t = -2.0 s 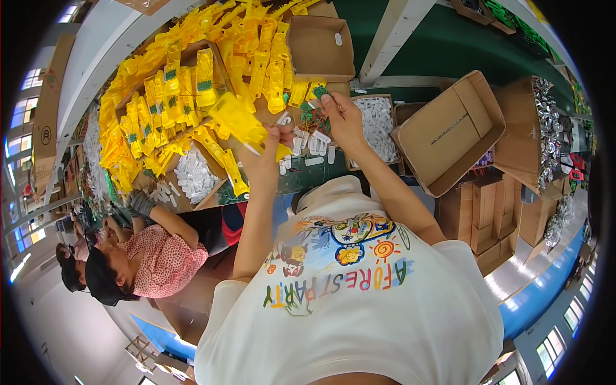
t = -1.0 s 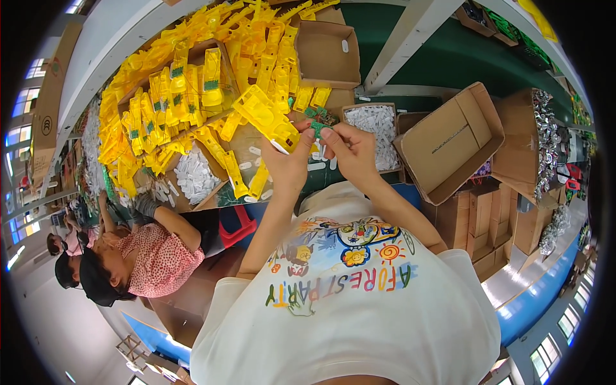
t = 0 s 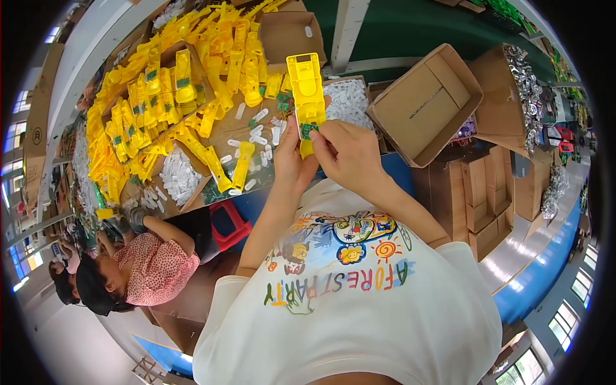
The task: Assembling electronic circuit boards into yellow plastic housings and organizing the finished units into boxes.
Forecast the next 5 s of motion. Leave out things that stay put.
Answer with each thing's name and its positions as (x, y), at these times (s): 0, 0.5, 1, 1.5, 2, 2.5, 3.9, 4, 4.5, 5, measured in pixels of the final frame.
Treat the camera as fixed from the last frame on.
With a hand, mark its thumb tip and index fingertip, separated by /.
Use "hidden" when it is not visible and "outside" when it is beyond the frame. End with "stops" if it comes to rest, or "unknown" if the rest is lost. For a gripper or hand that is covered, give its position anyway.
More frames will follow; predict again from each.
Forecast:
yellow plastic housing: (307, 98) (346, 95) (347, 90) (343, 92) (307, 93) (321, 91) (162, 112) hidden hidden hidden
small green circuit board: (309, 131) (343, 126) (347, 118) (344, 117) (309, 117) hidden hidden hidden hidden hidden
cardboard tray of assembled yellow housings: (154, 101) (154, 101) (154, 101) (154, 101) (154, 101) (154, 101) (139, 112) (143, 112) (167, 132) (229, 130)
left hand: (289, 116)/(310, 96) (325, 112)/(330, 98) (343, 112)/(343, 92) (340, 112)/(348, 101) (315, 110)/(315, 98) (332, 120)/(321, 105) (169, 107)/(148, 110) (153, 147)/(143, 159) (160, 171)/(165, 162) (215, 164)/(220, 165)
right hand: (316, 137)/(324, 138) (352, 126)/(357, 135) (355, 123)/(351, 116) (348, 119)/(348, 118) (430, 90)/(378, 79) (341, 65)/(332, 82) (208, 71)/(214, 74) (216, 66)/(220, 72) (271, 92)/(265, 93) (352, 115)/(345, 116)

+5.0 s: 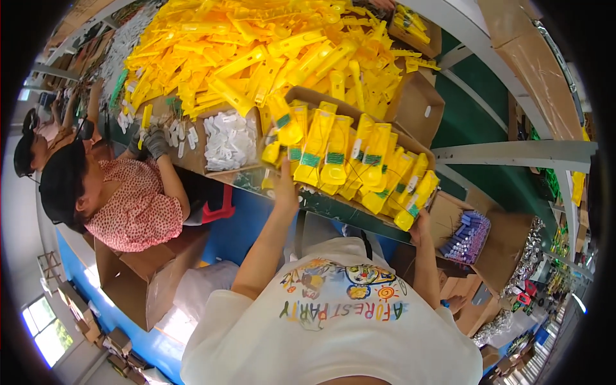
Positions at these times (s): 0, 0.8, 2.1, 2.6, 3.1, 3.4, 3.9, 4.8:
cardboard tray of assembled yellow housings: (351, 159) (354, 154) (440, 186) (428, 175) (419, 168) (429, 163) (413, 166) (425, 172)
bunch of wired circuit boards and white pieces: (375, 159) (375, 159) (375, 159) (375, 159) (342, 149) (296, 114) (157, 108) hidden
left hand: (285, 159)/(282, 158) (272, 142)/(279, 133) (360, 193)/(367, 183) (358, 173)/(347, 143) (349, 157)/(342, 143) (297, 125)/(291, 117) (159, 104)/(125, 98) (320, 156)/(316, 148)
right hand: (415, 202)/(407, 196) (399, 177)/(389, 177) (491, 273)/(500, 265) (461, 263)/(467, 245) (459, 253)/(459, 238) (457, 248)/(457, 230) (446, 244)/(444, 226) (451, 258)/(455, 242)

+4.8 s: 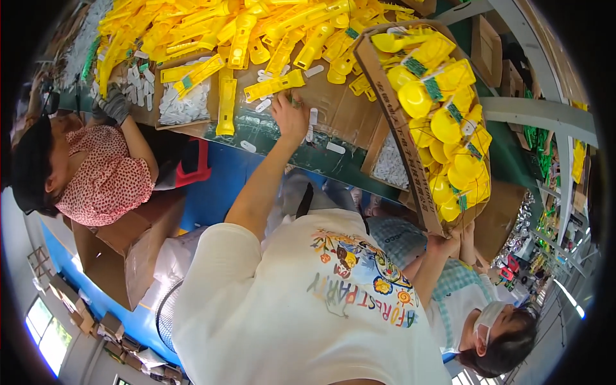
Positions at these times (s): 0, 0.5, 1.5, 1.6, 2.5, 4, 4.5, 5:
cardboard tray of assembled yellow housings: (428, 123) (423, 129) (400, 139) (403, 141) (399, 122) (445, 163) stops
handful of white plastic pieces: (311, 127) (298, 124) outside hidden hidden hidden hidden hidden
left hand: (302, 102)/(297, 94) (310, 132)/(310, 121) outside (246, 34)/(245, 19) (321, 37)/(321, 16) unknown
right hand: (454, 226)/(457, 208) (449, 224)/(458, 201) (454, 223)/(458, 200) (455, 222)/(459, 199) (423, 161)/(416, 156) (393, 231)/(389, 226) (328, 253)/(325, 251) (297, 242)/(297, 239)

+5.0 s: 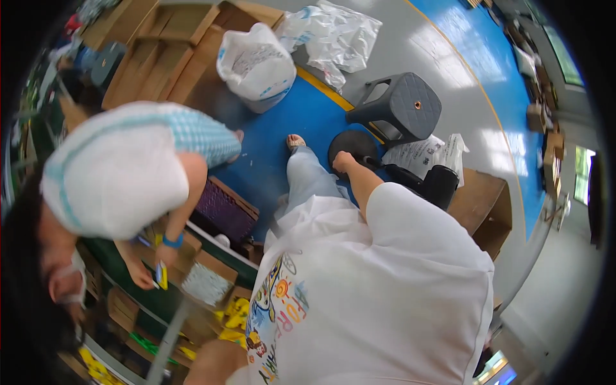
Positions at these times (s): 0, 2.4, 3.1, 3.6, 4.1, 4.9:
dark gray plastic stool: (402, 109) (402, 109) (402, 109) (402, 109) (323, 98) (269, 160)
left hand: outside (278, 230)/(273, 227) (282, 246)/(278, 242) (262, 244)/(253, 240) (267, 246)/(264, 244) (265, 242)/(263, 242)
right hand: (337, 166)/(335, 167) (317, 150)/(316, 148) (285, 197)/(278, 190) (302, 213)/(306, 206) (321, 123)/(313, 119) (266, 185)/(267, 185)

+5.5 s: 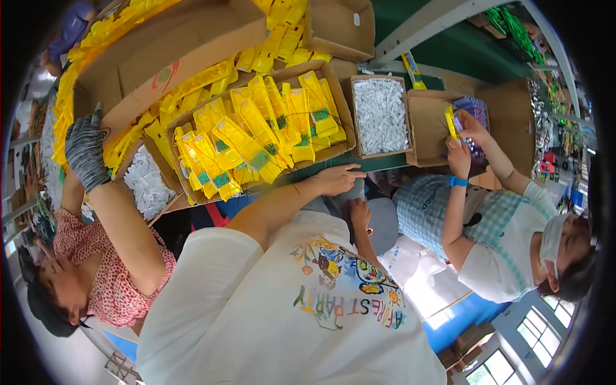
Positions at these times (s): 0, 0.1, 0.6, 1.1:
dark gray plastic stool: (377, 226) (378, 221) (390, 207) hidden
left hand: (344, 185)/(345, 182) (348, 195)/(348, 191) (301, 211)/(300, 204) (318, 240)/(321, 245)
right hand: (344, 206)/(349, 205) (343, 209)/(347, 208) (444, 171)/(439, 169) (453, 181)/(444, 175)

